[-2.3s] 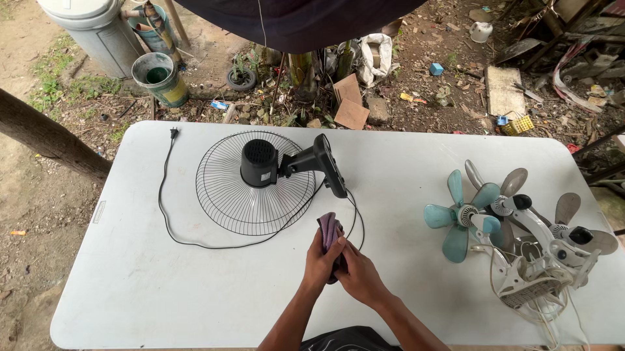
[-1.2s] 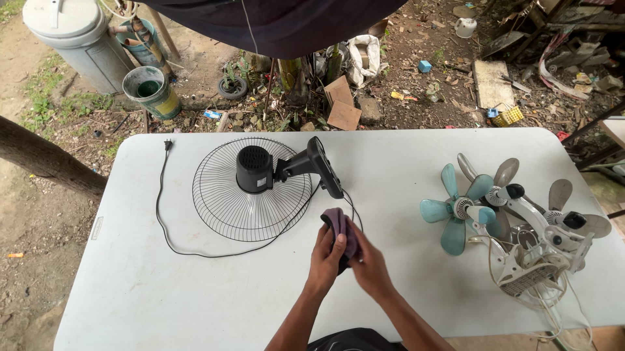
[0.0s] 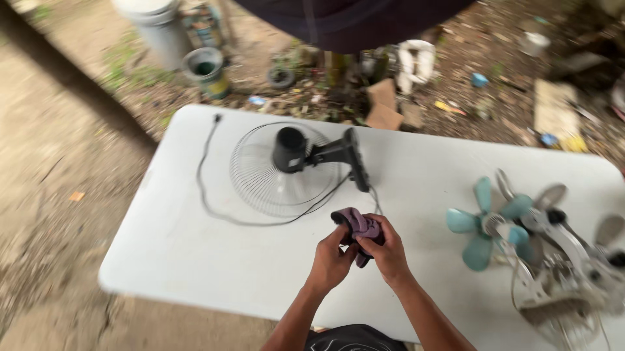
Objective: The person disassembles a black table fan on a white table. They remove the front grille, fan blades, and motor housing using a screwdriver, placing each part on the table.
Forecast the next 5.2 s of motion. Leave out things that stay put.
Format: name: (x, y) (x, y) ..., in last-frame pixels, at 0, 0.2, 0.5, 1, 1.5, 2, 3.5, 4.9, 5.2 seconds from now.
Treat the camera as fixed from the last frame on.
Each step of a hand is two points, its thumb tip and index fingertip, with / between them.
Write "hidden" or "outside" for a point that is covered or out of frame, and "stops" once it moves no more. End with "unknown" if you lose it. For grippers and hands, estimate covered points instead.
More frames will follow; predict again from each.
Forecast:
purple cloth: (359, 229) (321, 242) outside outside outside outside outside (463, 309) (445, 312)
orange-handled screwdriver: hidden hidden hidden hidden hidden outside hidden (300, 304) (300, 313)
left hand: (356, 246)/(354, 231) (322, 260)/(314, 237) (249, 345)/(232, 329) outside outside outside unknown
right hand: (361, 238)/(363, 218) (329, 246)/(327, 229) (257, 317)/(248, 302) outside outside outside outside (448, 324)/(457, 298) (433, 303)/(444, 288)

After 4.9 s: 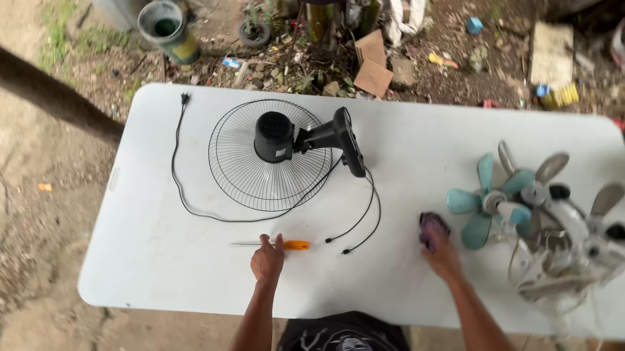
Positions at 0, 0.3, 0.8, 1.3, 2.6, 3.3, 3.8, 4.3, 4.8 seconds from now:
purple cloth: (434, 230) (417, 236) (446, 238) stops
orange-handled screwdriver: (279, 245) (280, 251) (273, 251) (248, 256) (240, 249) (253, 248) (258, 259) (280, 250) (280, 250)
black fan motor and base with cord: (308, 139) (308, 139) (308, 139) (305, 133) (343, 190) (421, 242) (404, 247) (386, 235) (380, 227)
black wire fan grille: (270, 155) (270, 155) (270, 155) (267, 149) (317, 139) (460, 189) (424, 212) (390, 222) (385, 216)
clear three-blade fan propeller: hidden hidden hidden hidden (321, 126) (418, 181) (387, 205) (359, 220) (354, 223)
round gray blade cap: hidden hidden hidden hidden hidden (404, 175) (377, 203) (347, 224) (342, 227)
left hand: (281, 238)/(270, 241) (290, 248)/(276, 248) (289, 256)/(268, 265) (265, 272)/(253, 276) (245, 271)/(239, 267) (250, 270)/(242, 263) (263, 272)/(252, 271) (341, 296)/(323, 254) (369, 281)/(334, 261)
right hand: (420, 247)/(429, 223) (407, 231)/(417, 216) (385, 214)/(388, 202) (312, 162)/(312, 139) (346, 189)/(358, 175) (425, 230)/(402, 204) (407, 222)/(385, 201) (392, 211)/(375, 196) (395, 215)/(379, 205)

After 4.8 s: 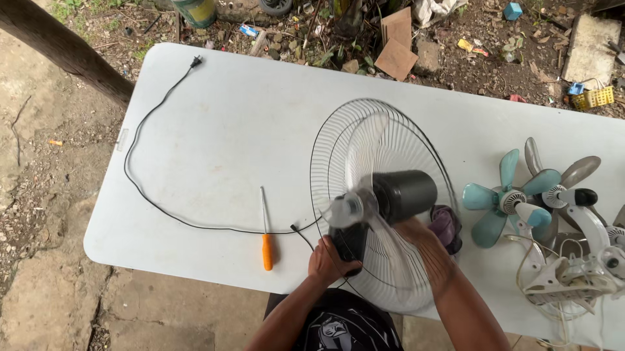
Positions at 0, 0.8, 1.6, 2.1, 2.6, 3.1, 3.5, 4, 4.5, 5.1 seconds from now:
black fan motor and base with cord: (376, 214) (356, 201) (357, 200) (363, 187) (364, 184) (356, 201) stops
black wire fan grille: (383, 203) (377, 171) (386, 157) (392, 145) (399, 152) (387, 170) (386, 176) stops
clear three-blade fan propeller: (352, 208) (365, 186) (376, 172) (379, 159) (385, 161) (373, 184) (374, 187) (372, 183) stops
round gray blade cap: (339, 211) (364, 189) (376, 176) (380, 162) (385, 165) (369, 189) (370, 191) (370, 183) (372, 182) (377, 194)
left hand: (361, 266)/(329, 244) (360, 254)/(319, 227) (333, 263)/(327, 264) (347, 296)/(338, 291) (301, 254)/(300, 254) (298, 243)/(301, 228) (323, 224)/(310, 214) (381, 188)/(359, 179) (377, 187)/(358, 185) (374, 209)/(360, 178)
right hand: (393, 203)/(378, 191) (495, 219)/(498, 214) (363, 196)/(376, 156) (365, 181)/(383, 142) (372, 182)/(387, 143) (372, 204)/(370, 167) (396, 203)/(400, 183) (393, 198)/(395, 182) stops

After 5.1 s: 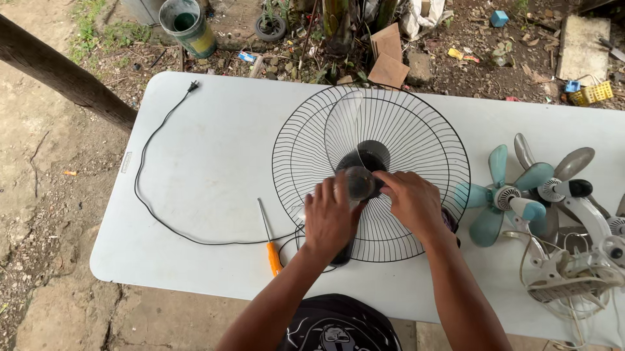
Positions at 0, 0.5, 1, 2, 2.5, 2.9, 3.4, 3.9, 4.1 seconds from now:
round gray blade cap: (356, 184) (355, 182) (355, 181) (353, 179) (354, 180) (295, 186) (225, 223) (219, 218) (219, 218)
left hand: (362, 205)/(346, 174) (350, 201)/(350, 177) (360, 204)/(351, 178) (355, 207)/(361, 180) (359, 201)/(352, 179) (303, 198)/(297, 182) (226, 229)/(221, 221) (357, 212)/(334, 179) (370, 204)/(347, 182)
right hand: (382, 190)/(378, 176) (382, 188)/(378, 173) (383, 190)/(379, 174) (383, 190)/(380, 175) (385, 190)/(381, 174) (372, 197)/(384, 170) (352, 196)/(380, 174) stops

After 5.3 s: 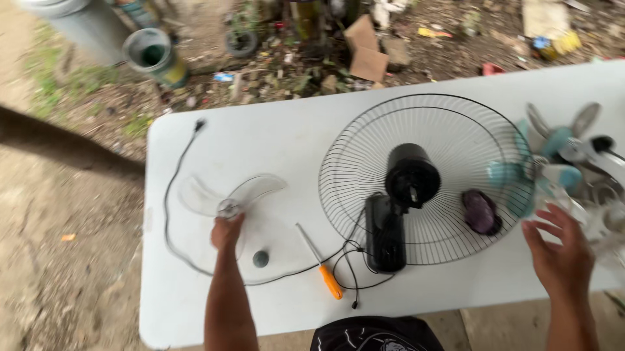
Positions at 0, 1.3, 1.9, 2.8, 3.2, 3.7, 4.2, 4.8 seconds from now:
black wire fan grille: (422, 179) (422, 179) (422, 179) (422, 179) (422, 179) (411, 185) (382, 222) (297, 202)
clear three-blade fan propeller: (229, 209) (210, 204) stops
black grille lock nut: (412, 187) (392, 181) (398, 185) (411, 191) (400, 189) (403, 198) (274, 283) (267, 294)
left hand: (245, 212)/(222, 219) (406, 187)/(386, 183) (393, 176)/(378, 187) (401, 197)/(368, 179) (394, 200)/(369, 190) (409, 213)/(392, 190) (284, 289)/(264, 262) (275, 286)/(282, 273)
right hand: (523, 225)/(548, 208) (502, 165)/(488, 163) (501, 170)/(487, 167) (499, 167)/(486, 164) (502, 165)/(489, 162) (514, 167)/(495, 165) (498, 193)/(482, 190) (385, 171)/(377, 172)

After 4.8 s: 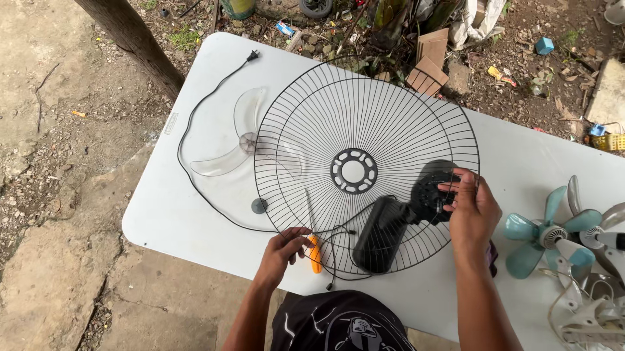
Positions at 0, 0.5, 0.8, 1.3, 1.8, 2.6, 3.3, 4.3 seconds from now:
orange-handled screwdriver: (312, 234) (312, 234) (312, 234) (312, 234) (312, 234) (315, 234) (343, 250) (427, 237)
black wire fan grille: (355, 171) (339, 116) (334, 111) stops
black grille lock nut: (292, 244) (305, 186) (310, 168) (318, 175) (308, 143) stops
left hand: (302, 240)/(310, 231) (308, 176)/(314, 174) (312, 159)/(315, 161) (326, 161)/(324, 172) (319, 154)/(304, 136) (335, 263)/(318, 246) (352, 269)/(340, 258) (436, 256)/(450, 243)
right hand: (469, 172)/(453, 172) (477, 217)/(482, 205) (393, 268)/(398, 253) (371, 282)/(374, 263) (375, 283)/(375, 264) (392, 279)/(391, 263) (467, 197)/(477, 160) (456, 197)/(465, 167)

